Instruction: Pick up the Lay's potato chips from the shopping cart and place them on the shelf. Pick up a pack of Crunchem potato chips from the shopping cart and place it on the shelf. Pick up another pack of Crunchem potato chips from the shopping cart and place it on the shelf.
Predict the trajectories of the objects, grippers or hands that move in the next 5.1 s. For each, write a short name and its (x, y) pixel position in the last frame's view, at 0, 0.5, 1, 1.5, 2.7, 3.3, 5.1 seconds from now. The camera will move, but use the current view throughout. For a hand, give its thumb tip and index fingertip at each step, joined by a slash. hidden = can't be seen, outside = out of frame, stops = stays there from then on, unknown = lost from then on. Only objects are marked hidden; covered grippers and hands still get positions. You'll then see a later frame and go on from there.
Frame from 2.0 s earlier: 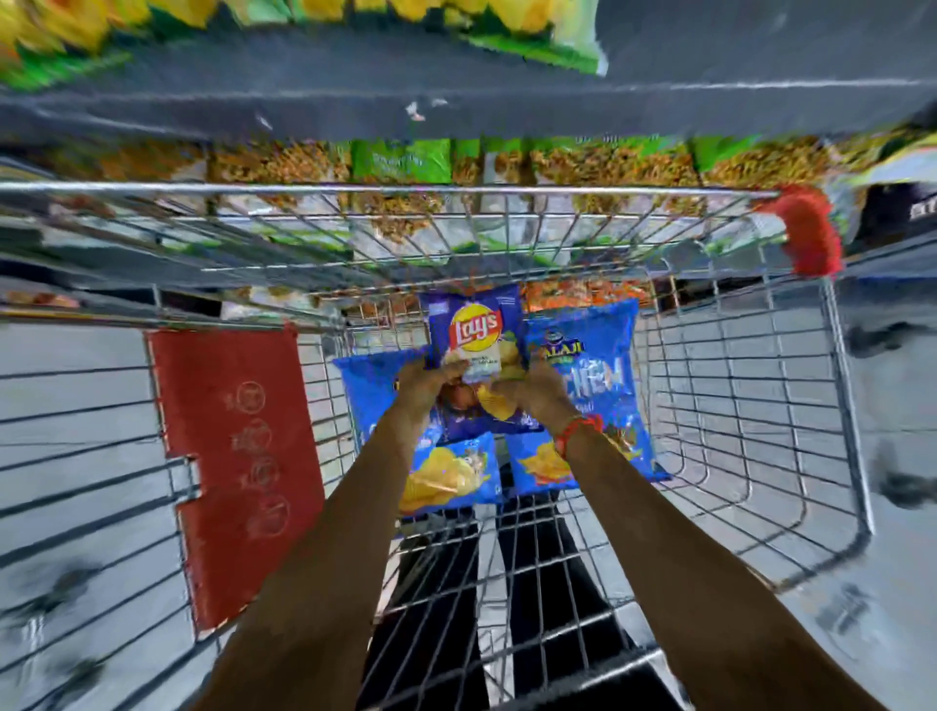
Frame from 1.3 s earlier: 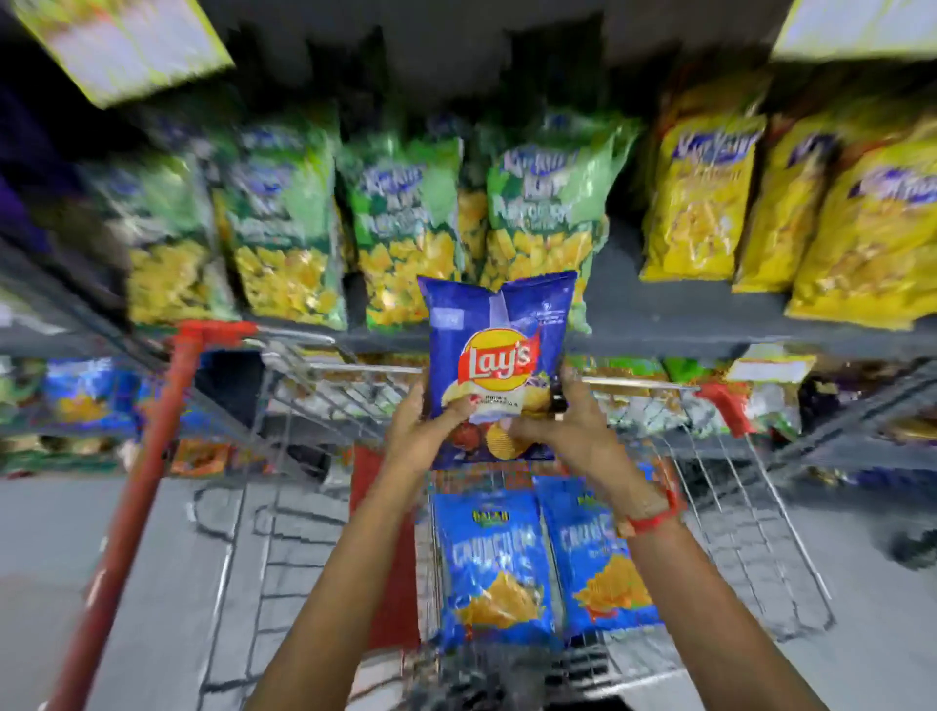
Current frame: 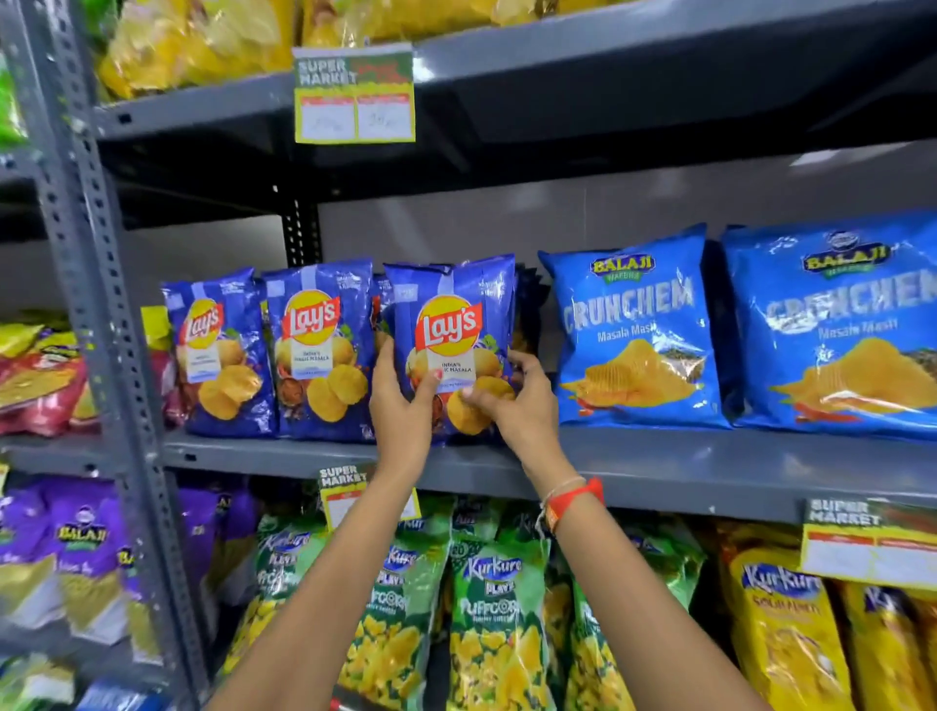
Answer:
blue Crunchem chips bag: outside outside outside outside (682, 563) (675, 329) hidden
left hand: (436, 371)/(394, 337) (471, 675)/(461, 638) outside outside (673, 657)/(650, 576) (649, 356)/(619, 328) outside
right hand: (459, 393)/(500, 354) (558, 672)/(564, 623) outside outside (737, 680)/(763, 600) (703, 376)/(742, 358) outside

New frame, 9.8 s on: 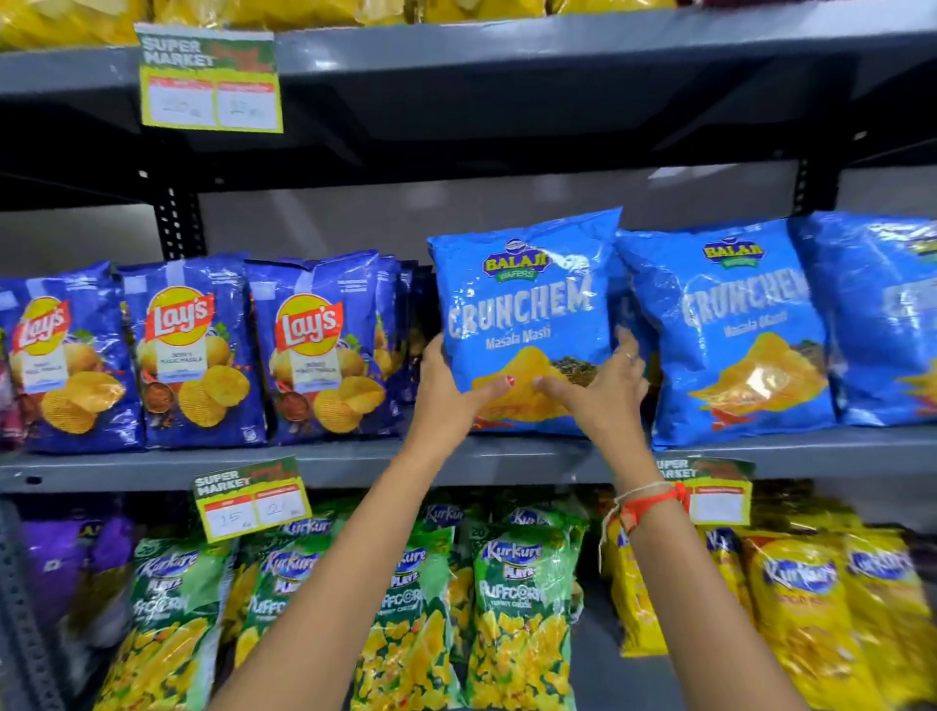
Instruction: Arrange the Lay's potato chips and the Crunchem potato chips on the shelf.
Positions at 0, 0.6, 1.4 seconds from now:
blue Crunchem chips bag: (732, 331) (732, 331) (712, 331)
left hand: (516, 380)/(456, 334) (513, 413)/(464, 363) (724, 397)/(647, 353)
right hand: (535, 380)/(615, 331) (571, 415)/(584, 349) (750, 355)/(830, 293)

